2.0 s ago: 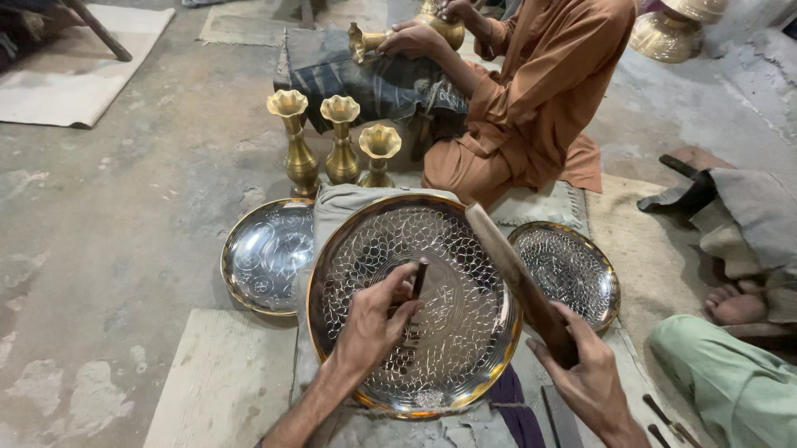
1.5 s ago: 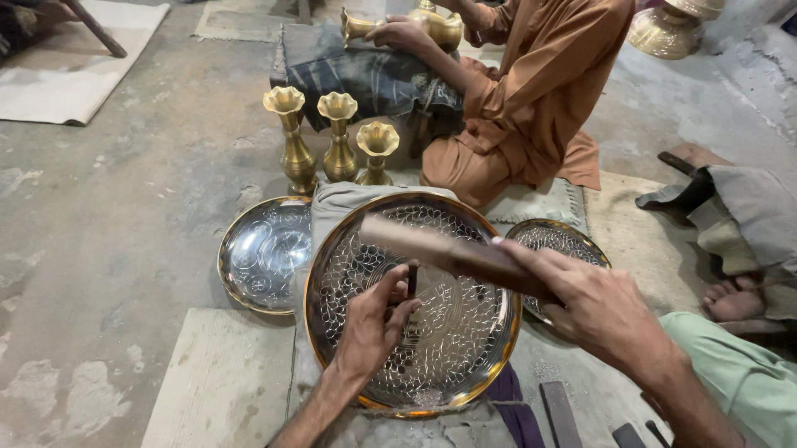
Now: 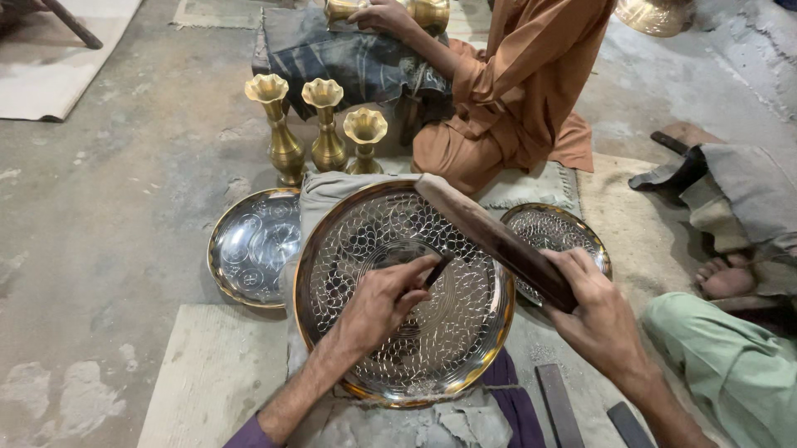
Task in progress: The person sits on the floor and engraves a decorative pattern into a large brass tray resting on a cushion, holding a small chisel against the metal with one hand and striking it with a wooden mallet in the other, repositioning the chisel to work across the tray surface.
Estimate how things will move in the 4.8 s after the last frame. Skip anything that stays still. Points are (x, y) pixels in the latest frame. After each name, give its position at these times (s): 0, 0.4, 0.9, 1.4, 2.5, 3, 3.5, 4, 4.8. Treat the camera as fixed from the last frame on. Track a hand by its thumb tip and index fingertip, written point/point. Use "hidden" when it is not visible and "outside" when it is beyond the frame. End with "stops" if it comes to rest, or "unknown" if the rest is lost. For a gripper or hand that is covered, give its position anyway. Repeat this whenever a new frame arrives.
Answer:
small dark metal chisel: (433, 275) (436, 277) (456, 292) (452, 291) (451, 296) (434, 281) (448, 287) (447, 299) (441, 291)
wooden stick mallet: (501, 243) (502, 262) (524, 291) (542, 297) (512, 303) (504, 274) (506, 284) (508, 300) (538, 284)
left hand: (428, 296)/(438, 256) (429, 297)/(443, 259) (435, 307)/(467, 284) (436, 308)/(460, 278) (431, 309)/(455, 281) (423, 301)/(436, 263) (420, 309)/(450, 273) (420, 312)/(454, 285) (422, 309)/(445, 277)
right hand: (549, 306)/(541, 252) (551, 311)/(547, 269) (535, 339)/(542, 307) (534, 346)/(546, 314) (529, 353)/(540, 316) (544, 314)/(542, 271) (538, 337)/(543, 297) (527, 341)/(534, 311) (532, 330)/(535, 300)

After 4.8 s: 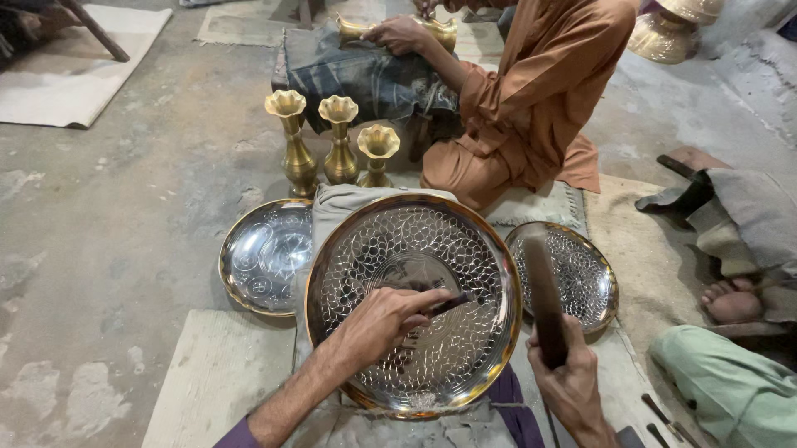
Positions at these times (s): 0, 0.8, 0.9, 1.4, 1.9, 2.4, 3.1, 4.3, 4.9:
small dark metal chisel: (447, 305) (409, 278) (407, 278) (409, 279) (400, 279) (389, 285) (401, 284) (413, 284) (406, 291)
wooden stick mallet: (544, 302) (521, 263) (509, 266) (491, 242) (467, 237) (456, 242) (483, 249) (495, 250) (458, 236)
left hand: (427, 323)/(451, 292) (409, 303)/(408, 264) (406, 302)/(406, 265) (408, 299)/(408, 263) (403, 299)/(397, 268) (404, 301)/(389, 270) (405, 303)/(398, 271) (411, 305)/(412, 269) (409, 309)/(405, 283)
right hand: (538, 348)/(541, 318) (533, 324)/(547, 275) (533, 320)/(541, 269) (538, 290)/(516, 227) (503, 271)/(469, 207) (484, 261)/(446, 209) (498, 270)/(460, 213) (521, 273)/(488, 216) (500, 272)/(476, 218)

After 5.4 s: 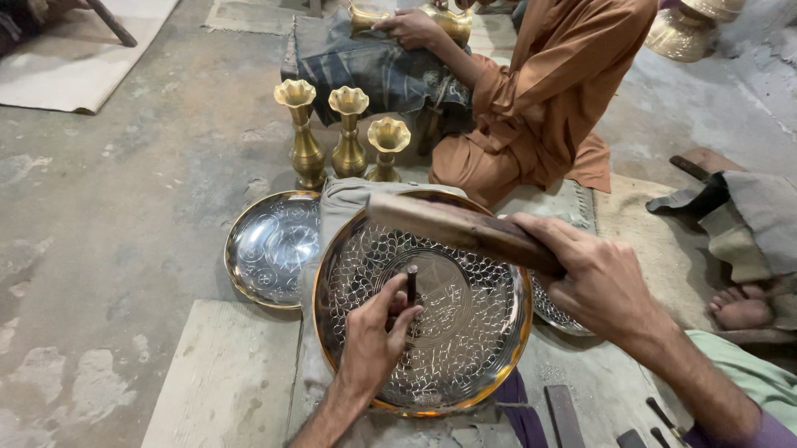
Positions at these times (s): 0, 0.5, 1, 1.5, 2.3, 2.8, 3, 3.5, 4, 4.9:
small dark metal chisel: (411, 289) (418, 288) (415, 289) (431, 290) (407, 282) (305, 289) (318, 289) (382, 283) (420, 279) (450, 298)
wooden stick mallet: (479, 235) (473, 239) (470, 231) (518, 276) (525, 295) (547, 302) (566, 271) (539, 195) (568, 249) (560, 290)
left hand: (417, 311)/(411, 277) (416, 310)/(411, 276) (416, 313)/(412, 279) (425, 315)/(431, 275) (407, 303)/(410, 267) (322, 316)/(299, 270) (332, 316)/(314, 272) (387, 313)/(376, 261) (420, 311)/(419, 257) (438, 318)/(451, 279)
right hand: (541, 268)/(513, 215) (526, 275)/(503, 224) (518, 277)/(497, 230) (558, 296)/(533, 255) (554, 334)/(555, 310) (513, 355)/(527, 342) (531, 306)/(545, 298) (514, 244)/(528, 232) (531, 289)/(543, 282) (551, 361)/(571, 320)

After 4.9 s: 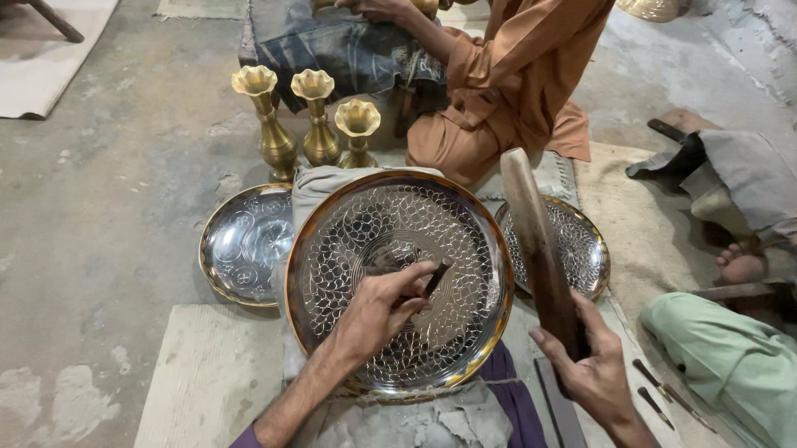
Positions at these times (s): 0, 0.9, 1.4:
small dark metal chisel: (433, 281) (455, 292) (462, 319)
wooden stick mallet: (543, 264) (524, 277) (516, 328)
left hand: (423, 303)/(433, 263) (433, 315)/(457, 279) (436, 319)/(470, 305)
right hand: (537, 335)/(555, 293) (546, 329)/(558, 270) (537, 362)/(561, 325)

